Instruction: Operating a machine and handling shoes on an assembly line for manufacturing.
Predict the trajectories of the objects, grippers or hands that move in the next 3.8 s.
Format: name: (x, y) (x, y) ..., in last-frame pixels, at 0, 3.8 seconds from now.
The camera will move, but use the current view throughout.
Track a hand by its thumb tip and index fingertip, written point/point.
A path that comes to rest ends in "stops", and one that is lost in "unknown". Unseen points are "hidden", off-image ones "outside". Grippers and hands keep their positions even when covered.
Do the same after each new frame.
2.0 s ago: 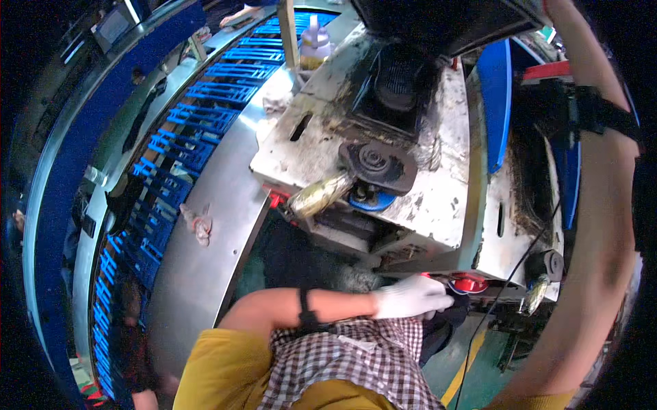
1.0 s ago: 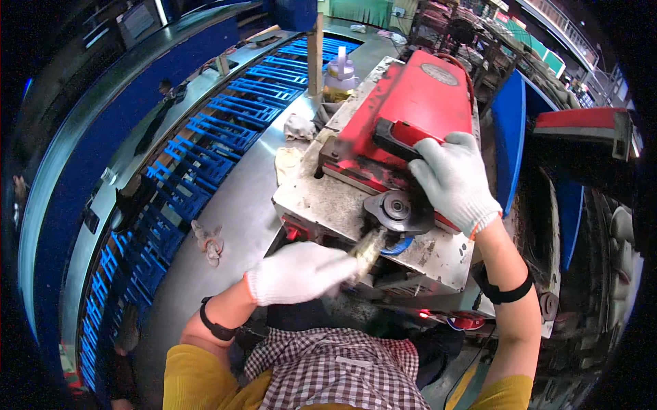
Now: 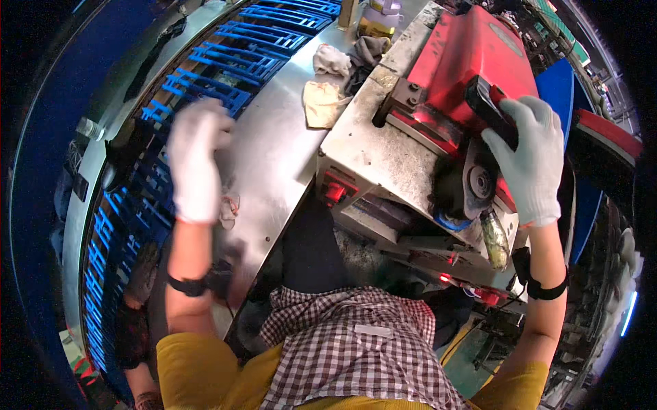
red machine lid with black handle: (472, 87) (502, 126)
left hand: (212, 127)/(216, 117) (323, 199)/(315, 202)
right hand: (500, 133)/(508, 105) (552, 82)/(547, 65)

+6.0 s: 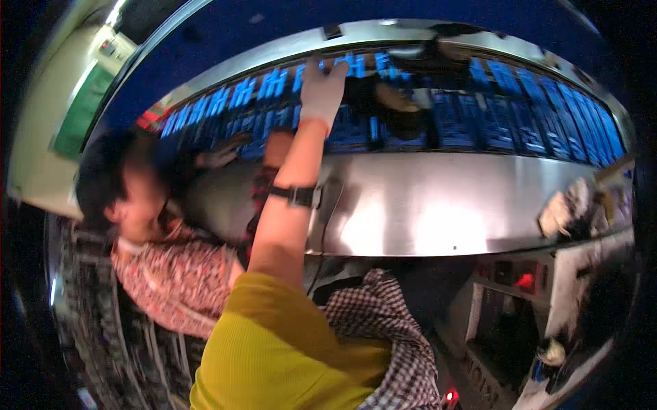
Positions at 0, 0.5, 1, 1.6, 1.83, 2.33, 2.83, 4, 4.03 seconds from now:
left hand: (342, 64)/(315, 57) (220, 115)/(210, 114) (312, 40)/(321, 33) (364, 58)/(378, 43) (341, 90)/(345, 66) (211, 115)/(205, 127) (190, 187)/(193, 191) (218, 184)/(219, 186) (219, 184)/(219, 186)

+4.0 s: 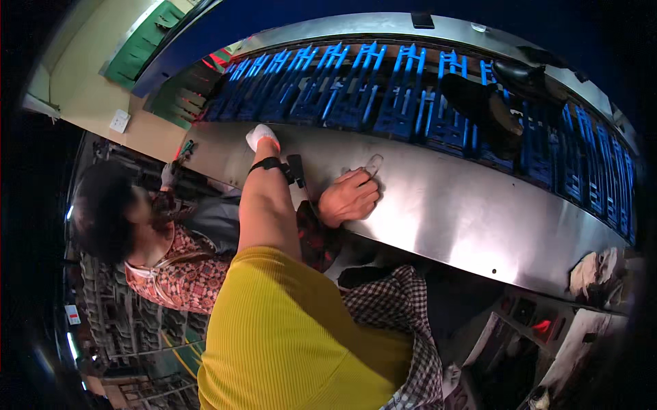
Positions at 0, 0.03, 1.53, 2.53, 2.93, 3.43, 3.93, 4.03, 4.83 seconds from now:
metal pincer pliers: hidden hidden (462, 380) (433, 409) outside outside stops
left hand: (263, 136)/(263, 138) (264, 136)/(264, 138) (457, 387)/(482, 373) (423, 401)/(430, 396) (420, 409)/(431, 404) outside outside outside outside
right hand: (454, 367)/(451, 365) (454, 367)/(451, 365) (434, 395)/(453, 380) outside/(439, 402) outside outside outside outside outside

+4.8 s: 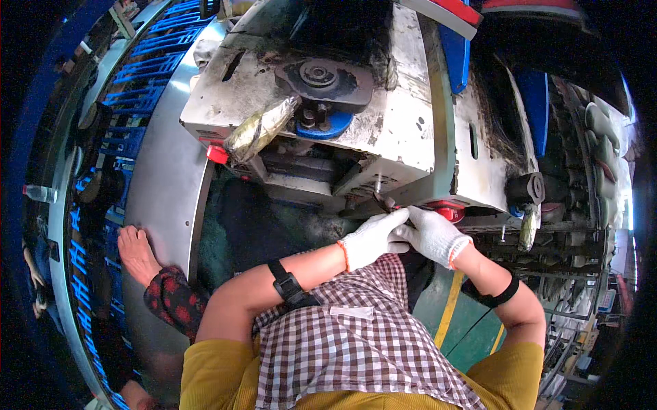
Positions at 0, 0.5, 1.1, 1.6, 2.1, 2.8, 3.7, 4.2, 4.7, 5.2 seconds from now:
red machine lid with black handle: (447, 12) (447, 12) (447, 12) (447, 12) (447, 12) (447, 12) (447, 12) outside outside outside
metal pincer pliers: (392, 207) (343, 211) (92, 197) (78, 306) (86, 309) (98, 313) (205, 80) stops
crumpled light grey rag: (206, 52) (206, 52) (206, 52) (206, 52) (206, 52) (206, 52) (206, 52) (206, 52) (218, 46) (209, 52)
left hand: (401, 214)/(410, 222) (353, 221)/(368, 206) (99, 170)/(108, 156) (76, 296)/(79, 293) (104, 369)/(108, 369) (86, 301)/(83, 296) (196, 46)/(198, 35) (165, 57)/(168, 46) (215, 61)/(217, 58) (243, 51)/(237, 51)
right hand: (398, 231)/(403, 225) (361, 255)/(366, 238) (292, 220)/(273, 182) (327, 194)/(322, 182) (335, 192)/(328, 185) (328, 204)/(322, 199) (384, 203)/(381, 197) outside outside outside

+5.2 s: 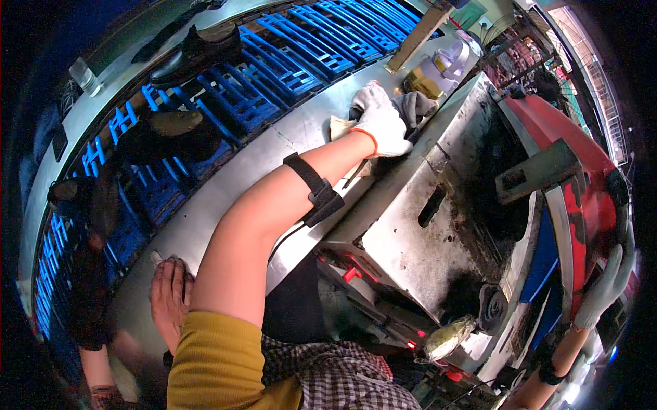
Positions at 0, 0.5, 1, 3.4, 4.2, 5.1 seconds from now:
red machine lid with black handle: (575, 190) (570, 199) (567, 196) hidden (512, 180) (510, 193)
tape-wrapped locking lever: (450, 337) (450, 337) (450, 337) (450, 337) (452, 339) (483, 343)
black leather shoe: (197, 56) (197, 56) (197, 56) (231, 66) (250, 84) (250, 84)
left hand: (400, 132)/(391, 123) (397, 132)/(395, 131) (369, 119)/(365, 111) (218, 58)/(234, 46) (412, 346)/(391, 331) (223, 133)/(232, 131)

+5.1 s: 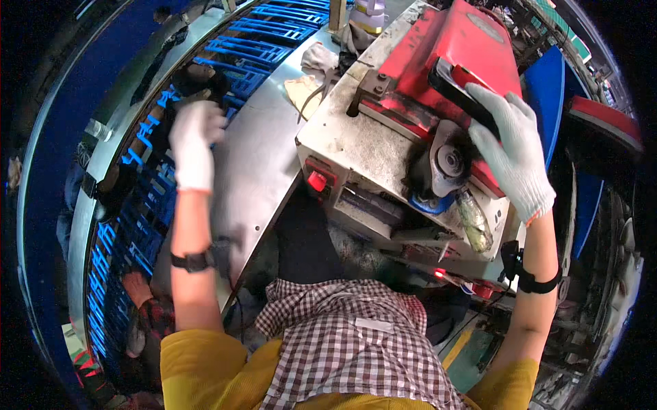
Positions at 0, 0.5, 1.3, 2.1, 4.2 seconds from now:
red machine lid with black handle: (457, 77) (458, 77) (452, 83) (497, 54) (487, 67)
left hand: (200, 113)/(208, 113) (422, 245)/(416, 229) (326, 189)/(305, 184) (332, 181)/(310, 174) (193, 94)/(206, 91)
right hand: (481, 129)/(475, 90) (459, 104)/(466, 95) (464, 108)/(470, 90) (530, 6)/outside (464, 131)/(462, 100)

